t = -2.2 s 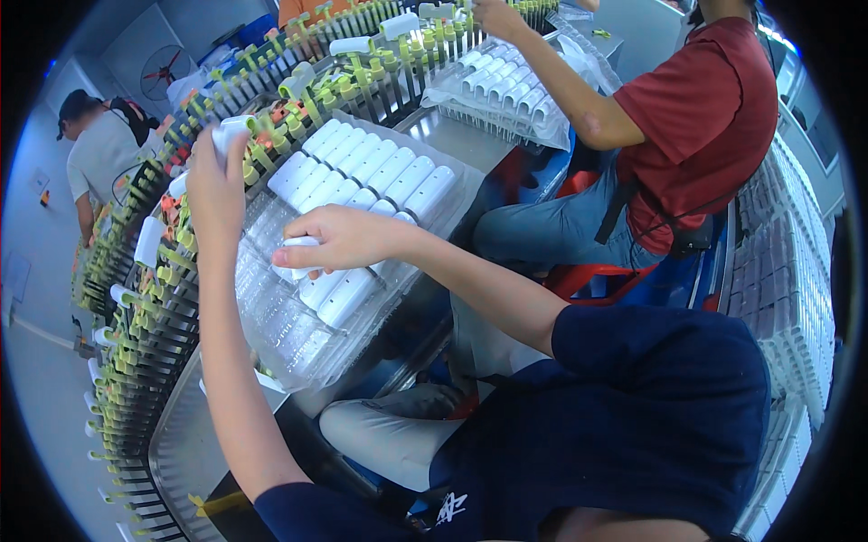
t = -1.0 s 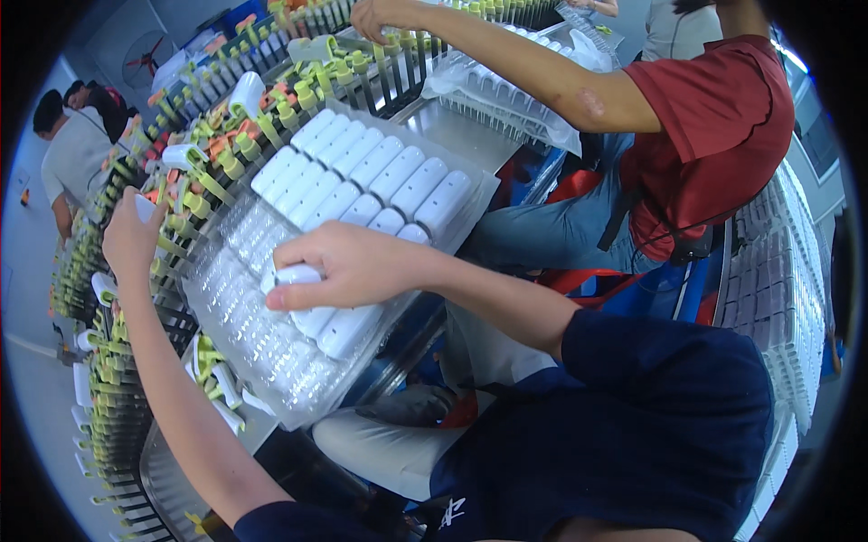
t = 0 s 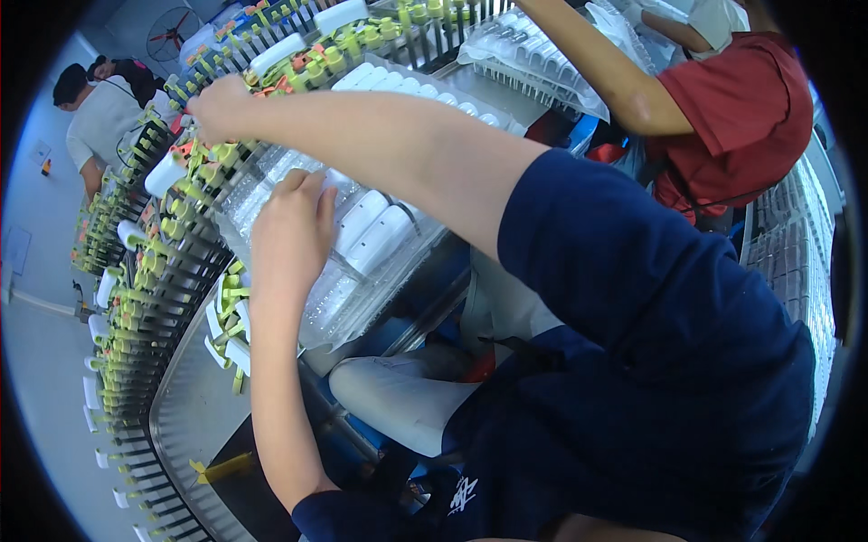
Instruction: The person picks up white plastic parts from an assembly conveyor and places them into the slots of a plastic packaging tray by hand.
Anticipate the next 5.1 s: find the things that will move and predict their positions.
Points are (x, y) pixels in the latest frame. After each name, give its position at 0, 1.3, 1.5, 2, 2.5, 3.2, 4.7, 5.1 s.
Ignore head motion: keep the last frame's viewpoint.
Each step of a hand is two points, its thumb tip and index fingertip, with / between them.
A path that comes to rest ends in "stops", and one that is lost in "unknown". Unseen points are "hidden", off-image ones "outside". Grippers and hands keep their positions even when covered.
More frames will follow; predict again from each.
white plastic shell: (323, 184) (241, 81) (206, 126) (167, 181) hidden hidden hidden hidden
white plastic shell: (359, 218) (345, 230) (277, 191) (193, 114) hidden hidden hidden hidden
white plastic shell: (380, 238) (380, 238) (380, 238) (380, 238) (380, 238) (400, 209) (377, 167) (140, 221)
left hand: (322, 190)/(313, 179) (249, 83)/(243, 68) (212, 120)/(201, 111) (187, 174)/(157, 166) (243, 236)/(231, 233) (383, 225)/(372, 201) (310, 216)/(297, 196) (350, 220)/(333, 187)
right hand: (201, 142)/(207, 115) (341, 249)/(344, 224) (267, 185)/(295, 173) (188, 159)/(195, 135) (162, 218)/(145, 198) (640, 360)/(579, 348) (402, 189)/(375, 163) (151, 229)/(143, 219)

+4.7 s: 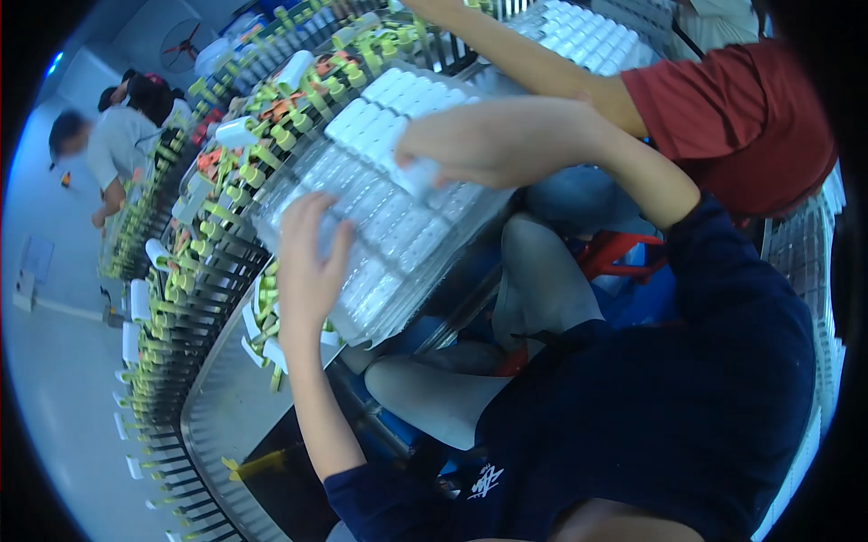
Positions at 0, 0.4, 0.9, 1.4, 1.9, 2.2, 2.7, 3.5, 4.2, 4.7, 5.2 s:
white plastic shell: (416, 172) (166, 238) hidden hidden hidden hidden hidden hidden hidden hidden hidden
white plastic shell: (346, 119) (346, 119) (346, 119) (346, 119) (351, 134) (350, 133) (233, 174) (129, 378) hidden hidden hidden
white plastic shell: hidden hidden hidden (407, 214) (434, 209) (423, 201) (397, 173) (137, 303) hidden hidden hidden
left hand: (344, 224)/(329, 205) (383, 226)/(363, 194) (383, 223)/(362, 192) (355, 191)/(351, 171) (410, 171)/(397, 151) (406, 164)/(400, 153) (186, 188)/(203, 171) (137, 342)/(132, 352) (220, 348)/(214, 346) (216, 429)/(212, 430) (205, 367)/(203, 367)
right hand: (438, 192)/(409, 168) (177, 248)/(168, 239) (216, 350)/(165, 340) (417, 215)/(401, 200) (438, 214)/(420, 198) (434, 215)/(416, 199) (419, 183)/(401, 138) (144, 306)/(153, 297) (139, 352)/(126, 338) (156, 413)/(143, 402) (238, 312)/(236, 305)

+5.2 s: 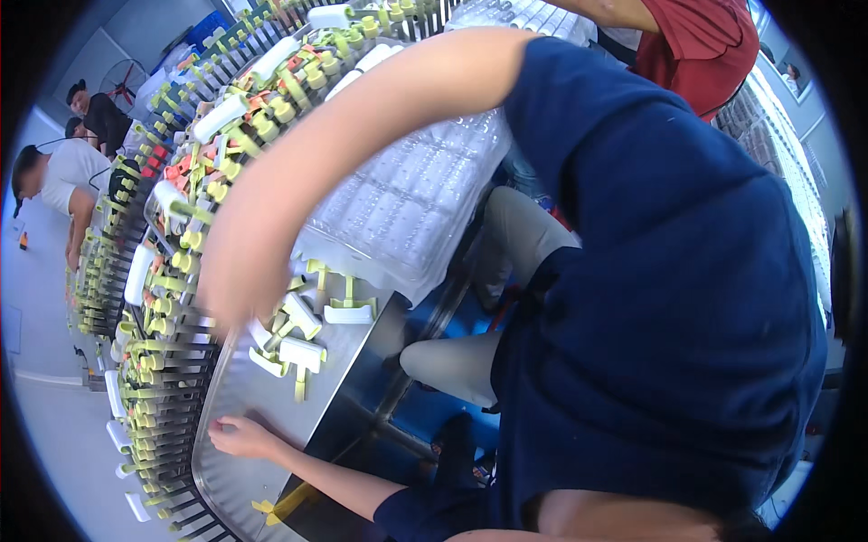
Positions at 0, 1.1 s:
left hand: (219, 420)/(215, 422) (230, 377)/(228, 380)
right hand: (262, 320)/(254, 316) (282, 82)/(266, 74)

